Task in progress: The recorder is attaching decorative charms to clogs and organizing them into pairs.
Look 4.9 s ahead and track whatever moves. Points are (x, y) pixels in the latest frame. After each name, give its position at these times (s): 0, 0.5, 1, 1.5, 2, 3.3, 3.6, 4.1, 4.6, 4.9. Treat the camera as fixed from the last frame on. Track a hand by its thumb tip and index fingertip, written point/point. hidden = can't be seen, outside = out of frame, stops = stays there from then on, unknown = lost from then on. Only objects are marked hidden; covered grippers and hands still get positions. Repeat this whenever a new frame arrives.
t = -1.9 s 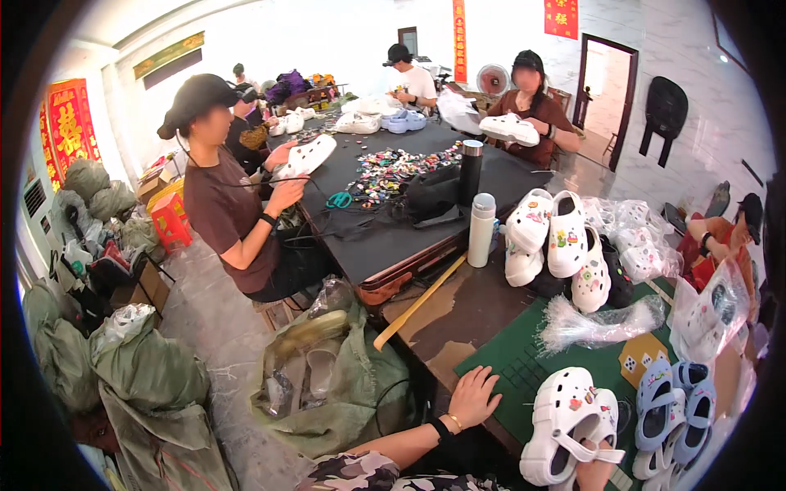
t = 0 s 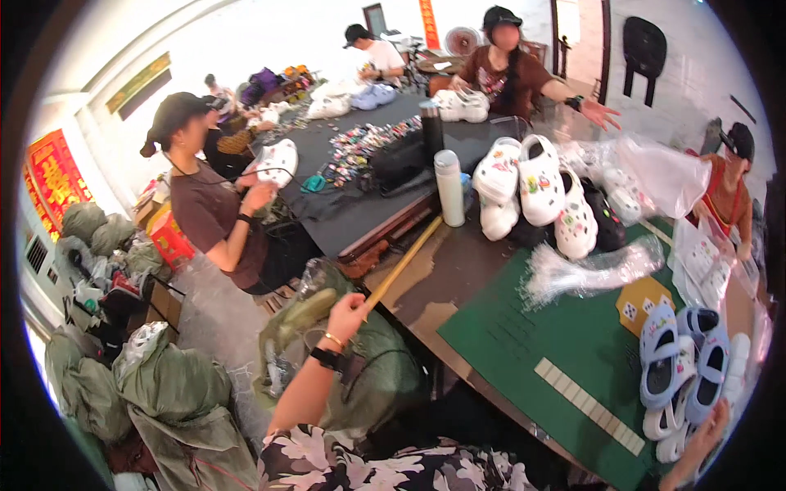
pair of white clogs with green and pink charms: (521, 176) (521, 176) (524, 179) (530, 185) (529, 302) (576, 370) (577, 368) (582, 366) (576, 365) (575, 364)
bamboo back scratcher: (400, 266) (419, 264) stops
left hand: (368, 306)/(364, 298) (423, 284)/(418, 271) (520, 191)/(520, 154) (518, 179)/(520, 174) (534, 287)/(530, 273) (525, 426)/(551, 388) (520, 422)/(545, 389) (530, 411)/(554, 382) (505, 408)/(533, 364) (520, 392)/(531, 375)
right hand: (708, 411)/(713, 401) (583, 443)/(596, 425) (573, 444)/(591, 427) (574, 441)/(590, 425) (574, 429)/(588, 410) (553, 417)/(567, 405) (555, 401)/(561, 397) unknown

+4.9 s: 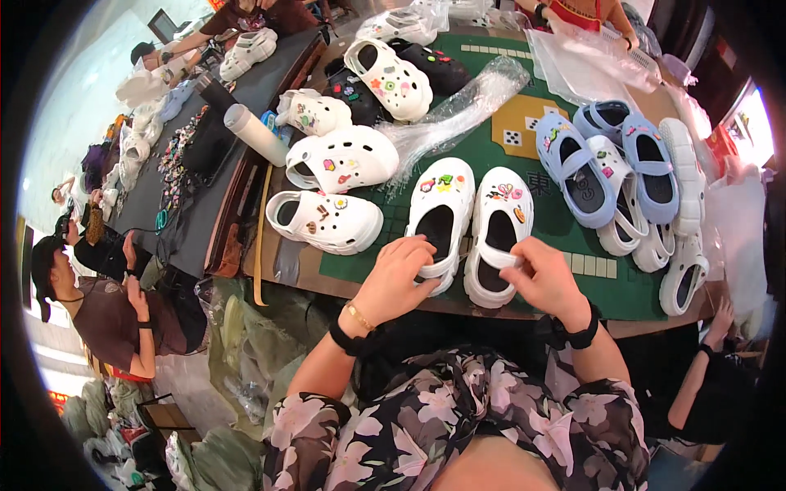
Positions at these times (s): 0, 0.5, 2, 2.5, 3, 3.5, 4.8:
thin clear plastic loop tie: hidden hidden (450, 295) (471, 302) (425, 251) (435, 237) (503, 211)
left hand: (433, 285)/(431, 263) (411, 162)/(406, 151) (448, 329)/(443, 321) (447, 315)/(452, 308) (404, 238)/(402, 231) (426, 224)/(431, 223) (507, 197)/(507, 196)
right hand: (505, 274)/(512, 261) (541, 263)/(539, 248) (524, 280)/(527, 257) (470, 322)/(472, 316) (454, 282)/(461, 286) (440, 260)/(449, 263) (500, 249)/(498, 236)

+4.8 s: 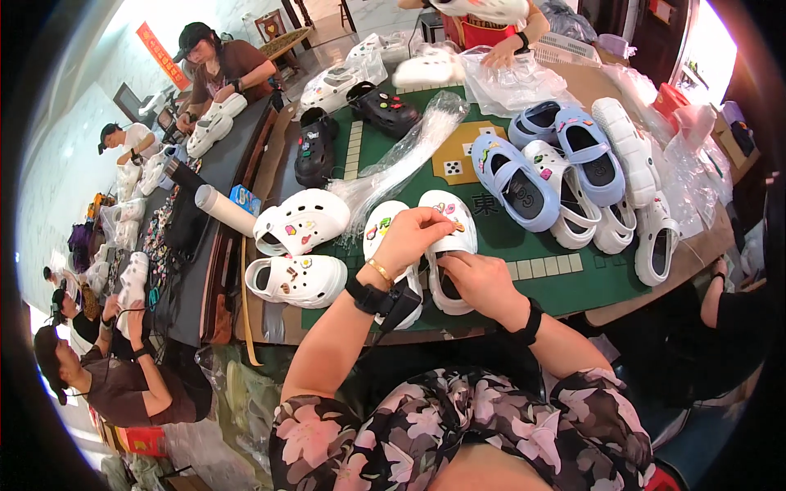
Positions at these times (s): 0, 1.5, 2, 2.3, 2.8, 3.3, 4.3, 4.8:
thin clear plastic loop tie: (447, 241) (400, 246) (401, 249) (401, 251) (401, 254) (406, 246) hidden hidden
left hand: (447, 227)/(449, 226) (385, 246)/(393, 249) (384, 247)/(392, 255) (388, 251)/(394, 257) (393, 256)/(393, 262) (400, 255)/(398, 246) (314, 260)/(316, 247) (282, 262)/(285, 247)
right hand: (453, 275)/(447, 264) (416, 251)/(413, 243) (413, 255)/(411, 249) (411, 255)/(411, 252) (408, 259)/(409, 255) (418, 253)/(417, 246) (458, 237)/(456, 217) (412, 295)/(432, 265)

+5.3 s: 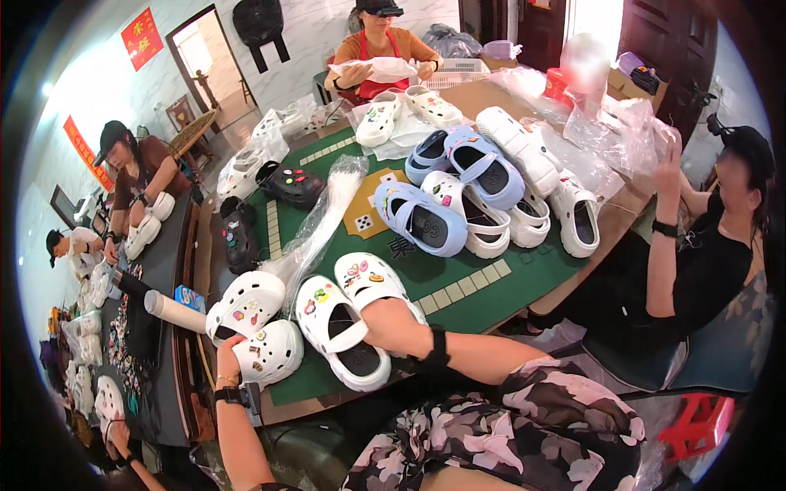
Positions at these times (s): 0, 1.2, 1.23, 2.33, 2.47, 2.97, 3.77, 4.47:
pair of white clogs with green and pink charms: (362, 317) (468, 158) stops
pair of white clogs with fried-egg charm: (258, 327) (324, 365) (329, 362) (356, 317) (354, 319) (362, 317) stops
left hand: (242, 347)/(246, 343) (296, 368)/(295, 356) (305, 362)/(306, 350) (358, 388)/(348, 377) (347, 377)/(336, 366) (284, 330)/(274, 324) (281, 321)/(276, 320) (232, 428)/(230, 430)
right hand: (359, 329)/(360, 312) (490, 196)/(486, 176) (467, 223)/(460, 201) (409, 345)/(397, 332) (407, 339)/(402, 329) (430, 311)/(425, 302) (439, 319)/(436, 316) (438, 306)/(434, 305)

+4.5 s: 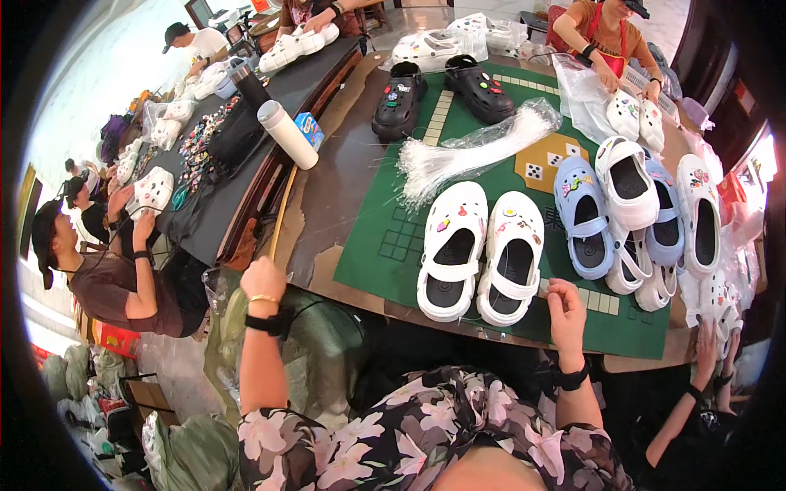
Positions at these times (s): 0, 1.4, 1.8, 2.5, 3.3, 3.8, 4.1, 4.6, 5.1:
thin clear plastic loop tie: (544, 287) (450, 278) (472, 309) (498, 299) (498, 284) (498, 282) (512, 250) (502, 229) (510, 227)
left hand: (274, 270)/(270, 270) (451, 261)/(455, 259) (411, 206)/(422, 212) (509, 273)/(503, 269) (512, 280)/(501, 267) (507, 277)/(502, 265) (507, 239)/(492, 233) (489, 208)/(485, 232) (502, 238)/(500, 237)
right hand: (552, 296)/(549, 292) (448, 288)/(439, 300) (484, 314)/(474, 319) (486, 357)/(483, 348) (484, 336)/(481, 328) (485, 334)/(483, 326) (515, 286)/(521, 270) (513, 246)/(513, 233) (524, 233)/(519, 223)

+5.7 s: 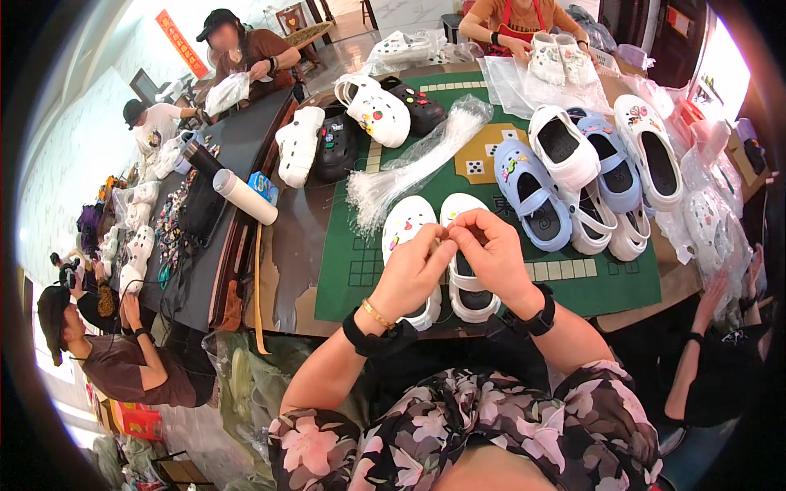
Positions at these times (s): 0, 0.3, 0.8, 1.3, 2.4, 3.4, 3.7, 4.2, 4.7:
thin clear plastic loop tie: (445, 233) (442, 231) (438, 240) (439, 244) (437, 253) (448, 272) (443, 272) (441, 268) hidden
left hand: (449, 244)/(447, 243) (433, 237)/(433, 238) (428, 243)/(427, 241) (430, 250)/(429, 250) (430, 258)/(427, 254) (440, 279)/(443, 272) (436, 279)/(439, 271) (439, 284)/(436, 279) (346, 257)/(319, 232)
right hand: (455, 232)/(452, 228) (456, 236)/(450, 230) (446, 251)/(443, 240) (447, 252)/(445, 243) (445, 261)/(443, 252) (452, 277)/(451, 273) (450, 274)/(448, 273) (441, 279)/(445, 278) (490, 262)/(492, 230)

